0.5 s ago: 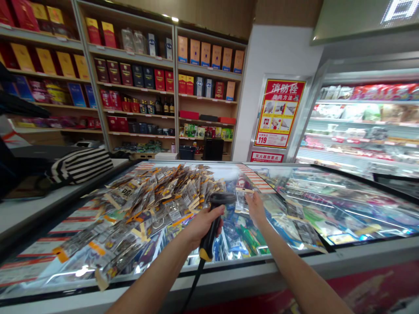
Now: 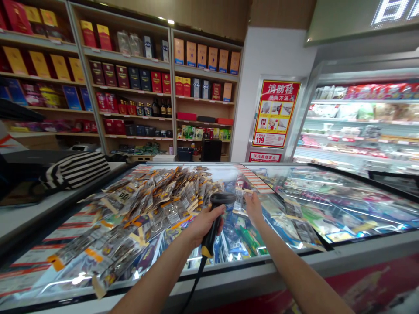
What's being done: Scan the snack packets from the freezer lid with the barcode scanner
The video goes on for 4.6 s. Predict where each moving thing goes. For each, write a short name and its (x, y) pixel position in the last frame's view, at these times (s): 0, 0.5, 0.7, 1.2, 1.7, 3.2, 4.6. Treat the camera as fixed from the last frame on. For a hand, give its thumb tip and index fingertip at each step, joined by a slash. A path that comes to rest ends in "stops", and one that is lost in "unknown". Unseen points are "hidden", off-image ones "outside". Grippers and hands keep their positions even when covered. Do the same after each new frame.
black and yellow barcode scanner: (215, 220) (213, 210) (217, 202) (233, 186) (220, 200) (211, 200) (213, 203)
bunch of clear snack packets: hidden hidden hidden (268, 202) (264, 203) (232, 197) hidden
left hand: (225, 204)/(223, 214) (225, 197)/(223, 207) (225, 190)/(223, 200) (242, 174)/(242, 182) (225, 190)/(229, 199) (219, 192)/(220, 202) (219, 192)/(220, 203)

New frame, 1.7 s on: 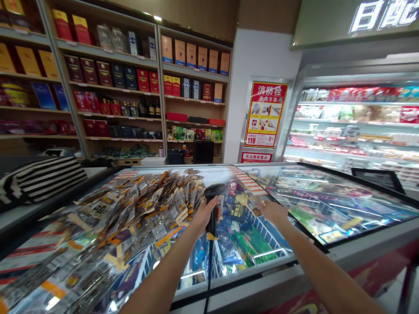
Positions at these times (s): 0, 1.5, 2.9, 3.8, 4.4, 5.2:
black and yellow barcode scanner: (212, 208) (202, 209) (203, 212) (199, 211) (180, 207) (175, 214)
bunch of clear snack packets: (257, 206) (225, 201) hidden hidden hidden hidden
left hand: (217, 196)/(221, 206) (210, 199)/(211, 211) (210, 200)/(211, 212) (208, 198)/(207, 211) (187, 194)/(189, 202) (185, 201)/(184, 213)
right hand: (258, 202)/(263, 207) (231, 197)/(231, 193) (237, 195)/(237, 191) (241, 196)/(243, 190) (223, 185)/(224, 184) (221, 198)/(223, 200)

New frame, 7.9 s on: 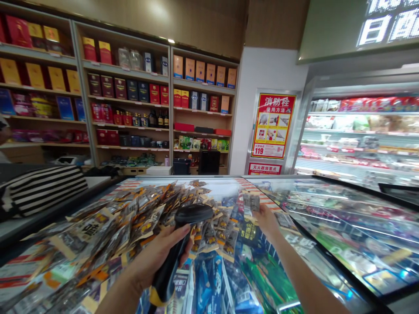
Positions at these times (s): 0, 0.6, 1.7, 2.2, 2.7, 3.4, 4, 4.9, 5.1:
black and yellow barcode scanner: (179, 244) (185, 250) (186, 248) (185, 245) (177, 244) (185, 229) (198, 231) (205, 238) (202, 237)
clear snack packet with tan trim: (240, 215) (241, 205) (242, 209) (251, 207) hidden hidden hidden hidden hidden
left hand: (189, 226)/(191, 243) (196, 231)/(198, 248) (194, 226)/(199, 240) (192, 225)/(197, 239) (187, 222)/(191, 234) (193, 213)/(197, 220) (205, 214)/(208, 225) (213, 222)/(214, 231) (211, 221)/(212, 231)

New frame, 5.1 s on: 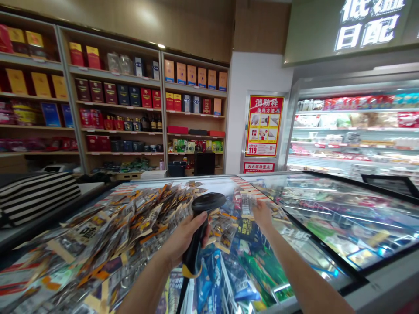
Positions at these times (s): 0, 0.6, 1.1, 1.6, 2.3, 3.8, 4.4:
black and yellow barcode scanner: (200, 229) (186, 224) (186, 225) (189, 226) (195, 233) (182, 227) (189, 233)
clear snack packet with orange trim: hidden hidden (231, 216) (238, 204) (238, 203) hidden hidden
clear snack packet with tan trim: hidden hidden hidden (224, 234) (224, 234) (223, 231) (238, 206)
left hand: (207, 213)/(208, 224) (195, 209)/(195, 218) (198, 210)/(196, 221) (199, 210)/(199, 219) (205, 215)/(207, 227) (192, 210)/(193, 221) (200, 214)/(200, 228)
right hand: (255, 208)/(253, 201) (246, 209)/(251, 218) (230, 214)/(234, 217) (239, 209)/(239, 207) (242, 206)/(241, 204) (224, 230)/(232, 223) (243, 206)/(243, 203)

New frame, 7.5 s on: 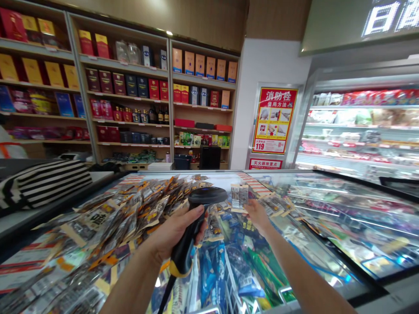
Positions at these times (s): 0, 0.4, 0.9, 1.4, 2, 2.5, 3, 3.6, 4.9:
black and yellow barcode scanner: (193, 225) (190, 222) (184, 220) (184, 220) (188, 224) (195, 228) (194, 228) (184, 223) (189, 225)
clear snack packet with tan trim: (239, 198) (249, 202) (269, 200) hidden hidden hidden hidden hidden hidden
clear snack packet with tan trim: hidden hidden hidden (223, 207) (236, 204) (241, 199) (243, 198) (264, 199) hidden
left hand: (203, 206)/(203, 219) (200, 205)/(202, 216) (198, 203)/(195, 215) (198, 203)/(197, 216) (202, 205)/(202, 217) (205, 209)/(206, 225) (205, 210)/(207, 223) (198, 204)/(196, 219) (201, 207)/(200, 221)
right hand: (244, 204)/(244, 203) (255, 205)/(253, 208) (265, 198)/(267, 195) (231, 207)/(233, 208) (236, 204)/(238, 203) (241, 202)/(242, 197) (242, 202)/(243, 196) (263, 202)/(264, 198) (238, 200)/(237, 199)

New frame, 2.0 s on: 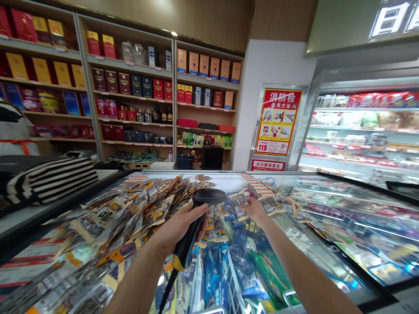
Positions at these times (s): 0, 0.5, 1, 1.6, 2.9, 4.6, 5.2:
black and yellow barcode scanner: (195, 223) (202, 227) (201, 227) (191, 222) (196, 224) (189, 219) (183, 218)
clear snack packet with tan trim: (240, 205) (246, 200) (247, 198) (268, 200) hidden hidden hidden
clear snack packet with orange trim: hidden hidden hidden hidden hidden (214, 212) (224, 215)
left hand: (209, 204)/(208, 217) (212, 209)/(212, 225) (212, 210)/(213, 223) (204, 204)/(202, 219) (208, 206)/(207, 221) (200, 201)/(199, 214) (195, 200)/(193, 211)
right hand: (240, 205)/(242, 204) (245, 203)/(246, 197) (246, 202)/(247, 197) (267, 204)/(268, 200) (242, 201)/(241, 200) (221, 203)/(223, 214) (237, 200)/(238, 206)

